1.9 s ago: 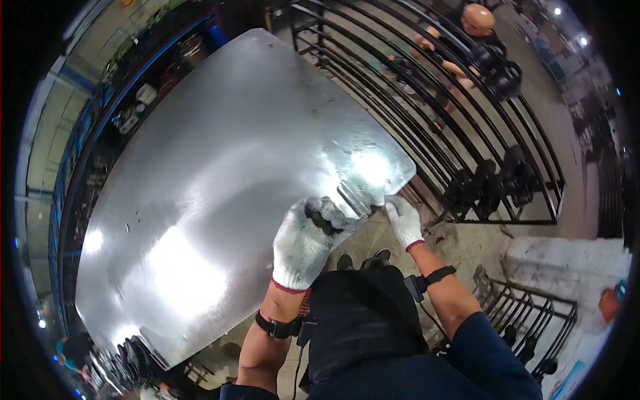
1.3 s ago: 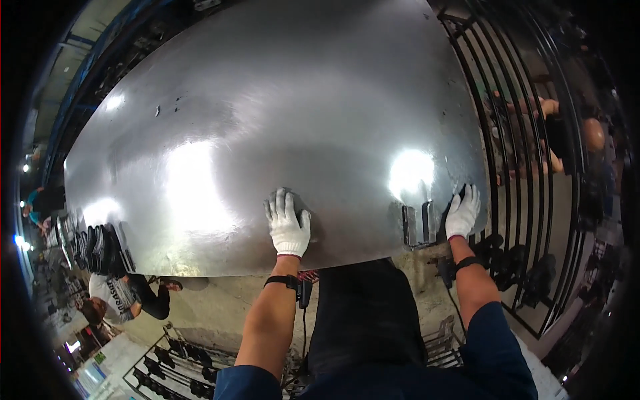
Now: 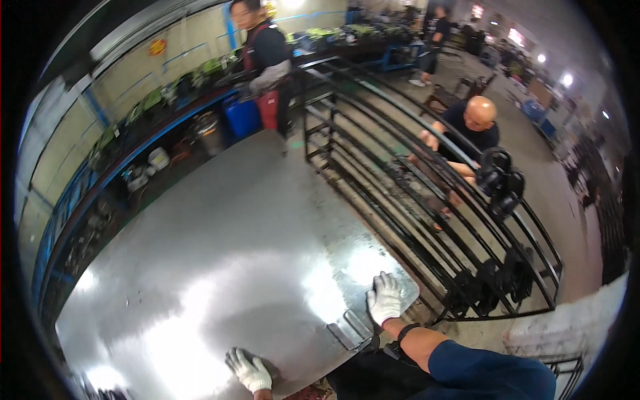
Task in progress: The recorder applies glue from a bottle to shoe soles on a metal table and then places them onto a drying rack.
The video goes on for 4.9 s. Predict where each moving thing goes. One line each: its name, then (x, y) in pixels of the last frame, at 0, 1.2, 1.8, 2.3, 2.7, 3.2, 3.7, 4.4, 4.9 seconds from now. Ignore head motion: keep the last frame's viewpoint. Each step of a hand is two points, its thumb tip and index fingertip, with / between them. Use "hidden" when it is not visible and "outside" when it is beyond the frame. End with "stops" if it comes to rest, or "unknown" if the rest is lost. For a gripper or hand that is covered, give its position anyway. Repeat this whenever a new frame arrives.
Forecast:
black leather shoe: hidden (300, 190) (348, 325) (365, 332) (398, 352) (348, 267) stops
black leather shoe: hidden (270, 220) (270, 220) (270, 220) (270, 220) (270, 220) (270, 220) (340, 320) (396, 344)
silver metal shoe last: hidden hidden hidden hidden (354, 316) (351, 327) (241, 317) (118, 351) (118, 351)
left hand: (257, 361)/(237, 350) (277, 324)/(260, 311) (311, 298)/(313, 294) (311, 283)/(312, 279) (364, 333)/(365, 316) (309, 289)/(315, 287) (221, 322)/(229, 311) (310, 293)/(309, 291) (344, 336)/(332, 323)
right hand: (370, 293)/(377, 277) (308, 200)/(306, 200) (366, 350)/(367, 338) (316, 312)/(319, 288) (399, 380)/(403, 369) (386, 331)/(387, 317) (299, 255)/(299, 256) (349, 335)/(357, 304) (387, 380)/(385, 367)

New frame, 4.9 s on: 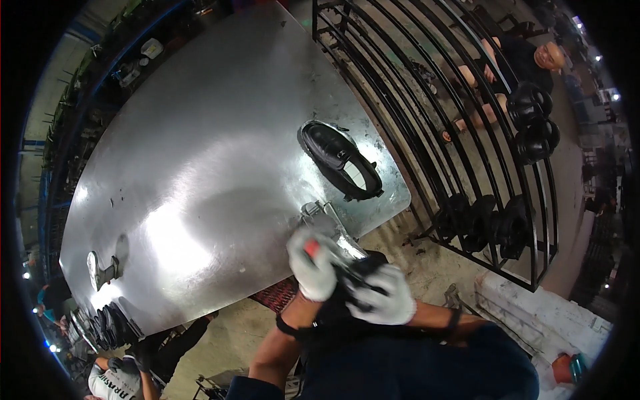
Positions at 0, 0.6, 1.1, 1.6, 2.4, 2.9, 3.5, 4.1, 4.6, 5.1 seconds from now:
black leather shoe: (338, 160) (338, 160) (334, 130) (411, 196) (442, 206) hidden hidden hidden hidden hidden
black leather shoe: (365, 272) (319, 168) (317, 168) (375, 202) (433, 204) hidden hidden hidden hidden hidden
black leather shoe: hidden hidden (278, 42) (278, 42) (278, 42) (278, 42) (299, 118) (279, 195) (352, 261) (373, 167)
silver metal shoe last: (338, 238) (349, 247) (309, 218) (100, 257) (100, 257) (100, 257) (100, 257) (100, 257) hidden hidden
silver metal shoe last: hidden hidden hidden hidden hidden hidden hidden hidden (322, 218) (330, 229)
left hand: (314, 238)/(303, 220) (300, 192)/(306, 192) (275, 218)/(284, 204) (247, 217)/(235, 200) (328, 203)/(314, 184) (325, 217)/(319, 200) (286, 162)/(271, 149) (282, 175)/(275, 175) (305, 231)/(292, 210) (270, 171)/(275, 162)
right hand: (352, 301)/(352, 288) (361, 215)/(371, 185) (346, 174)/(352, 160) (387, 236)/(393, 237) (424, 224)/(425, 229) (389, 115)/(381, 110) (303, 139)/(304, 138) (280, 211)/(290, 173) (350, 284)/(365, 248) (387, 205)/(419, 182)

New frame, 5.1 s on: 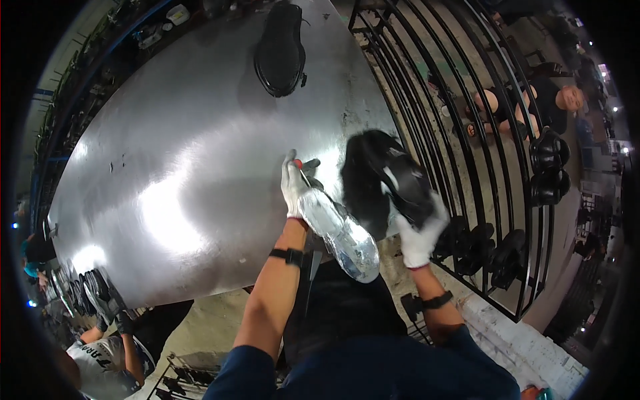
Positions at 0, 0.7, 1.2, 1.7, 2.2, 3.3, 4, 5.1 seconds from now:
black leather shoe: (395, 180) (362, 158) (362, 158) (362, 158) (362, 158) (310, 96) (546, 288) (549, 281)
black leather shoe: (280, 48) (280, 48) (321, 174) (320, 222) (419, 225) (292, 135) (537, 272) (539, 278)
black leather shoe: hidden (234, 55) (234, 55) (234, 55) (234, 55) (234, 55) (234, 55) (262, 94)
silver metal shoe last: (338, 232) (184, 202) (88, 222) (88, 222) (88, 222) (88, 222) hidden hidden
silver metal shoe last: hidden hidden hidden hidden (344, 244) (133, 228) hidden (90, 234)
left hand: (290, 164)/(294, 156) (155, 203)/(165, 189) (288, 137)/(285, 129) (304, 175)/(299, 166) (298, 173)/(296, 160) (132, 252)/(138, 229) (254, 213)/(262, 215) (258, 186)/(248, 180)
right hand: (403, 221)/(437, 204) (294, 86)/(316, 83) (338, 203)/(338, 188) (316, 240)/(323, 205) (401, 254)/(455, 239) (315, 128)/(323, 120) (526, 288)/(527, 288) (282, 113)/(280, 115)

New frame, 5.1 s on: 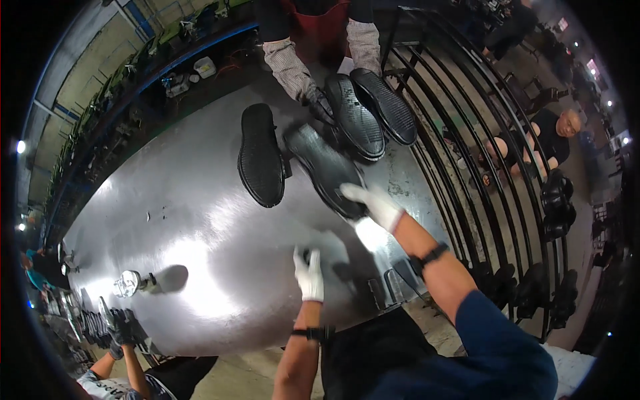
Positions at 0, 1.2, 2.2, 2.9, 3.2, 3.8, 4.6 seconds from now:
black leather shoe: (325, 170) (463, 269) hidden (401, 218) (401, 218) (401, 218) (422, 215)
black leather shoe: (260, 155) (260, 155) (267, 150) (390, 283) (367, 274) (423, 253) (406, 240)
silver metal shoe last: hidden (407, 296) (138, 303) stops
silver metal shoe last: hidden hidden hidden hidden hidden (400, 297) (296, 283)
left hand: (311, 252)/(299, 245) (362, 242)/(350, 226) (263, 270)/(241, 263) (355, 238)/(352, 235) (352, 235)/(347, 227) (352, 234)/(349, 226) (294, 273)/(302, 259)
right hand: (346, 189)/(339, 189) (461, 284)/(491, 273) (272, 148)/(273, 151) (408, 298)/(406, 276) (365, 284)/(373, 248) (440, 277)/(469, 252) (430, 248)/(435, 238)

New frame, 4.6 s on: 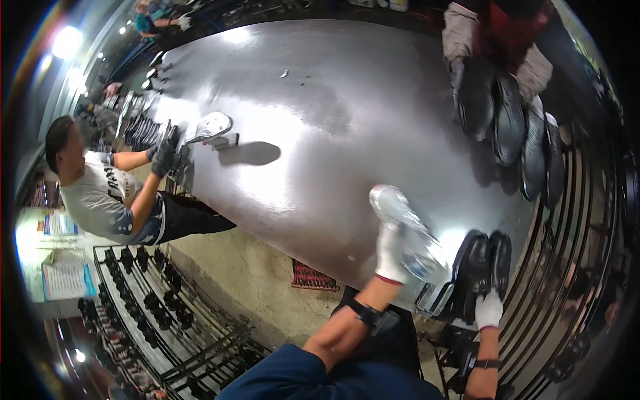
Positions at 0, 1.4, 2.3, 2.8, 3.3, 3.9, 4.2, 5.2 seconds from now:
black leather shoe: (498, 265) (479, 318) hidden hidden hidden hidden hidden hidden
black leather shoe: (470, 272) (478, 306) hidden hidden hidden hidden hidden hidden
black leather shoe: (552, 160) hidden (507, 239) (427, 268) (447, 371) (492, 259) stops
black leather shoe: (533, 152) (533, 152) (533, 152) (533, 152) (533, 152) (533, 152) (533, 152) (439, 274)
silver metal shoe last: (408, 232) hidden (214, 148) (214, 148) (214, 148) hidden hidden hidden
silver metal shoe last: hidden hidden hidden hidden (453, 324) (451, 293) (377, 179) (203, 115)
left hand: (391, 220)/(404, 215) (439, 276)/(442, 255) (463, 248)/(464, 218) (443, 234)/(434, 224) (455, 296)/(464, 273) (440, 270)/(443, 263) (360, 168)/(368, 163) (443, 246)/(439, 240)
right hand: (481, 295)/(489, 292) (461, 306)/(458, 310) (503, 259)/(501, 252) (443, 303)/(480, 281) (434, 379)/(458, 381) (450, 315)/(455, 301) (527, 203)/(526, 203) (441, 286)/(471, 266)

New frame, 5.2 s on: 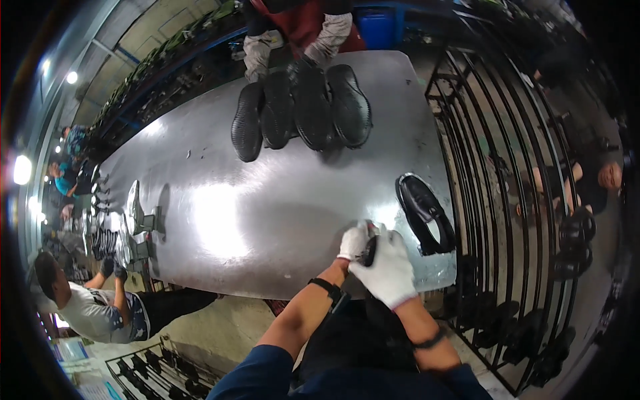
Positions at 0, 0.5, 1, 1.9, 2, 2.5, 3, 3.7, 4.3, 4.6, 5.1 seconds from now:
black leather shoe: (425, 213) (425, 213) (425, 213) (450, 232) (467, 277) (454, 253) hidden hidden hidden hidden hidden
black leather shoe: (370, 253) (411, 334) (391, 223) (424, 226) (446, 273) (443, 246) hidden hidden hidden hidden hidden
black leather shoe: (349, 105) (349, 105) (349, 105) (349, 105) (349, 105) (349, 105) (349, 105) (381, 197) (381, 263) (366, 240) (430, 285)
silver metal shoe last: hidden (391, 307) (382, 301) (149, 202) stops
left hand: (371, 229)/(366, 226) (377, 284)/(378, 267) (368, 245)/(369, 236) (316, 229)/(299, 212) (365, 261)/(364, 233) (365, 263)/(365, 244) (384, 239)/(375, 214) (349, 210)/(356, 205) (361, 221)/(354, 220) (363, 209)/(362, 211) (367, 239)/(365, 221)
right hand: (360, 260)/(380, 229) (404, 360)/(405, 355) (417, 270)/(437, 248) (432, 258)/(433, 264) (446, 297)/(444, 304) (438, 258)/(438, 262) (463, 240)/(456, 241) (407, 226)/(398, 216) (386, 290)/(397, 269) (360, 259)/(387, 224) (431, 328)/(456, 318)

